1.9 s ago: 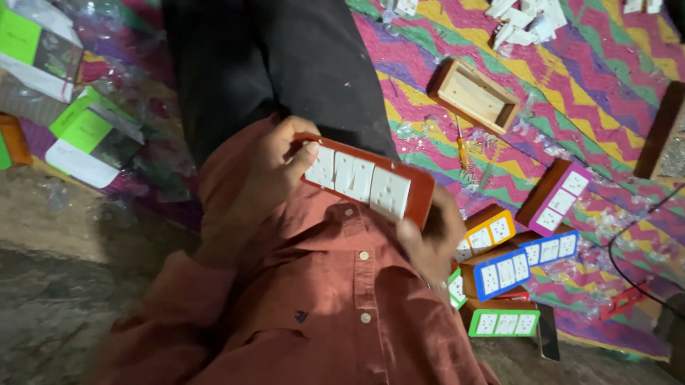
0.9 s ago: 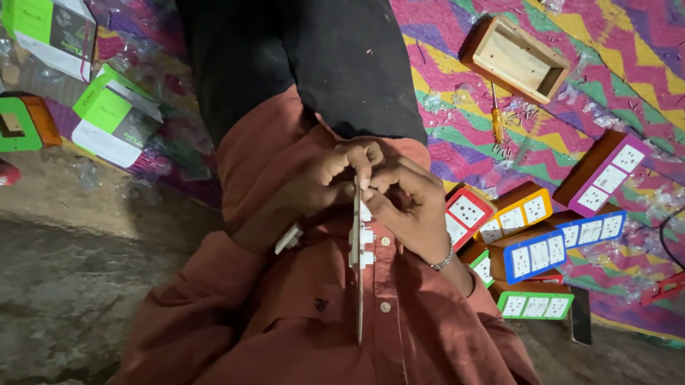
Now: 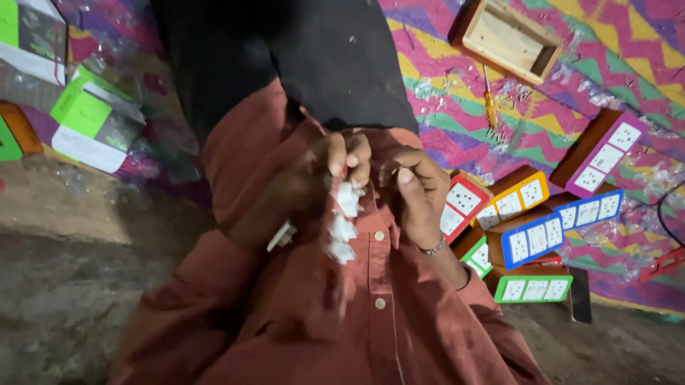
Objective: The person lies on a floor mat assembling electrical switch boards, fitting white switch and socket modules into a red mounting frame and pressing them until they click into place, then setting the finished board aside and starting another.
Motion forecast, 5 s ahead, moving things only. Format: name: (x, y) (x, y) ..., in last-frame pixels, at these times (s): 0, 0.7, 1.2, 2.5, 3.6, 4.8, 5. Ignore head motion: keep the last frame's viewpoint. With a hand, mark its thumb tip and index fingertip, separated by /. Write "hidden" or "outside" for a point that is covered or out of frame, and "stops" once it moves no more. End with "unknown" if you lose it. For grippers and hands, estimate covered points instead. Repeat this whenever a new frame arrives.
red switch board plate: (337, 235) (294, 224) (329, 229) (374, 194) (374, 186) (396, 75) (396, 83)
white socket module: (281, 236) (281, 236) (281, 236) (281, 236) (281, 236) (312, 215) (444, 111)
left hand: (327, 175)/(333, 169) (316, 145)/(313, 140) (329, 164)/(329, 152) (370, 183)/(379, 148) (366, 178)/(371, 136) (361, 115)/(343, 68) (356, 125)/(345, 79)
right hand: (402, 170)/(383, 169) (346, 226)/(340, 197) (360, 202)/(359, 190) (380, 183)/(363, 179) (375, 155)/(353, 154) (337, 206)/(338, 199) (469, 117)/(473, 121)

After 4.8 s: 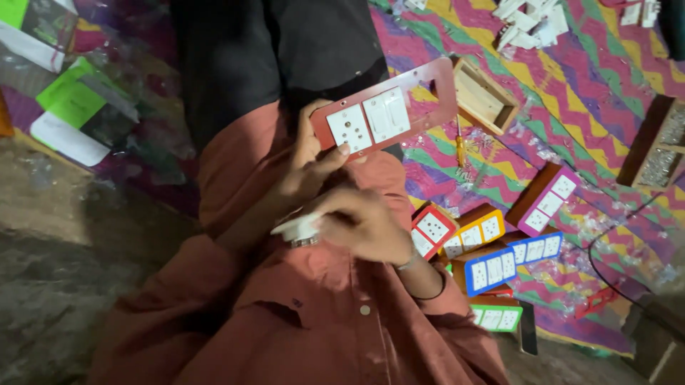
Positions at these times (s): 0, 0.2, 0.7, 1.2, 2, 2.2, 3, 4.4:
red switch board plate: (385, 112) (383, 119) (382, 123) (381, 125) (415, 123) (415, 126) (418, 140) (353, 150)
white socket module: (300, 229) (425, 147) (422, 118) (425, 121) (429, 105) (433, 99) (445, 129) (390, 158)
left hand: (350, 143)/(339, 99) (344, 151)/(337, 109) (347, 155)/(346, 118) (345, 155)/(346, 122) (374, 182)/(397, 160) (373, 175)/(401, 156) (366, 181)/(383, 159) (323, 177)/(324, 130)
right hand: (320, 224)/(322, 218) (444, 156)/(447, 160) (412, 141)/(419, 141) (420, 143)/(428, 146) (449, 108)/(452, 117) (456, 101)/(454, 106) (442, 127)/(444, 118) (392, 135)/(394, 145)

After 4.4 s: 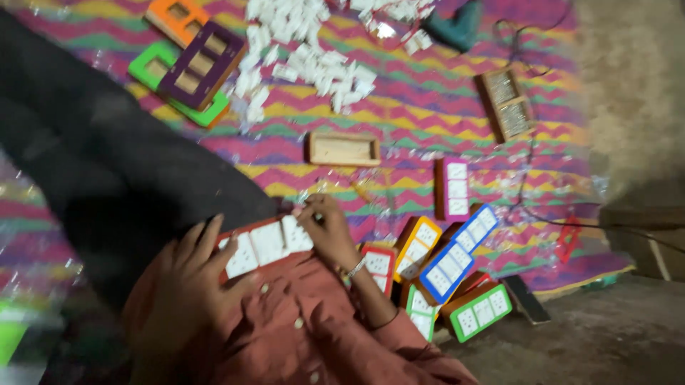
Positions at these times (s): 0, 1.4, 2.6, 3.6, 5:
red switch board plate: (268, 244) (267, 241) (254, 239) (257, 240) (221, 227)
white socket module: (298, 233) (282, 233) (282, 225) (286, 226) (214, 200)
left hand: (250, 280)/(232, 243) (286, 258)/(267, 223) (285, 248)/(262, 219) (288, 244)/(270, 216) (222, 223)/(250, 196)
right hand: (295, 213)/(304, 220) (352, 199)/(374, 175) (363, 191)/(363, 189) (288, 219)/(284, 212) (322, 205)/(324, 199)

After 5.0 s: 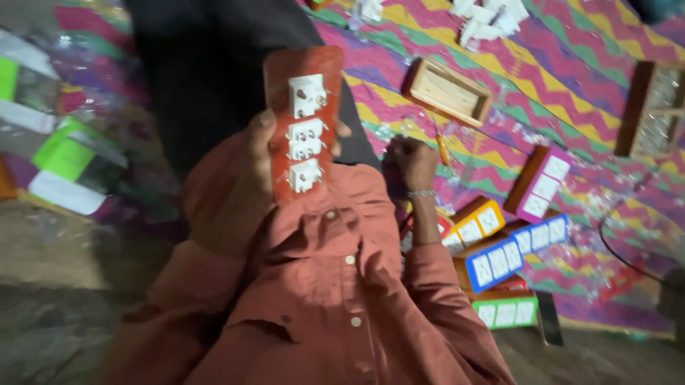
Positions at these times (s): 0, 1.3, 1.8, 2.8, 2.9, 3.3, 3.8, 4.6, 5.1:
red switch board plate: (304, 128) (336, 152) (334, 149) (334, 152) (334, 151) (334, 151) (335, 153) (333, 147) (354, 150)
white socket module: (307, 96) (347, 125) (344, 122) (345, 124) (345, 123) (346, 123) (346, 127) (342, 117) (369, 126)
left hand: (309, 126)/(342, 106) (312, 132)/(358, 128) (311, 126)/(356, 133) (312, 126)/(358, 135) (312, 125)/(357, 134) (311, 124)/(356, 133) (313, 127)/(358, 132) (309, 119)/(358, 131) (359, 134)/(371, 116)
right hand: (393, 143)/(398, 137) (371, 129)/(370, 129) (362, 130)/(367, 122) (365, 133)/(368, 122) (364, 135)/(368, 123) (364, 134)/(369, 123) (364, 139)/(373, 129) (382, 134)/(370, 121) (387, 147)/(372, 138)

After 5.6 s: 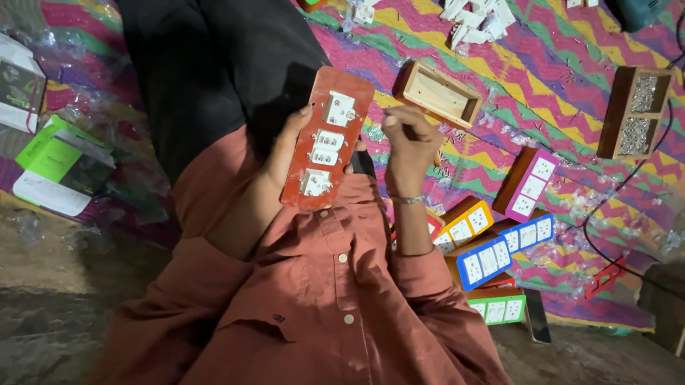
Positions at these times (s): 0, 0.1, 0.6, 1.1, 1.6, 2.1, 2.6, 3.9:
right hand: (389, 116)/(388, 115) (365, 117)/(370, 110) (352, 118)/(360, 105) (354, 115)/(361, 110) (357, 120)/(362, 115) (360, 120)/(365, 117) (359, 123)/(364, 115) (366, 123)/(371, 119)

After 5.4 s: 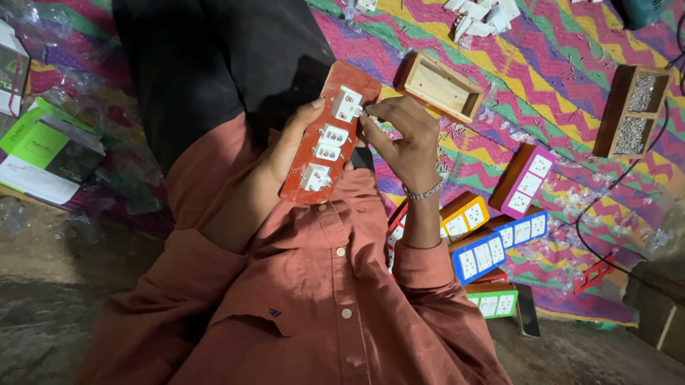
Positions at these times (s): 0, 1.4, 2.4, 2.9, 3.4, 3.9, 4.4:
red switch board plate: (330, 135) (326, 132) (326, 132) (323, 131) (320, 132) (311, 136) (298, 125)
white socket module: (347, 105) (343, 101) (342, 100) (339, 98) (334, 99) (323, 103) (309, 91)
left hand: (316, 100)/(357, 115) (313, 95)/(353, 109) (311, 94)/(350, 109) (304, 92)/(348, 107) (302, 90)/(345, 110) (300, 87)/(339, 96) (302, 83)/(331, 77)
right hand: (365, 120)/(371, 111) (360, 116)/(365, 111) (365, 130)/(375, 107) (373, 141)/(360, 120) (383, 135)/(382, 85) (364, 133)/(342, 91) (404, 138)/(401, 127)

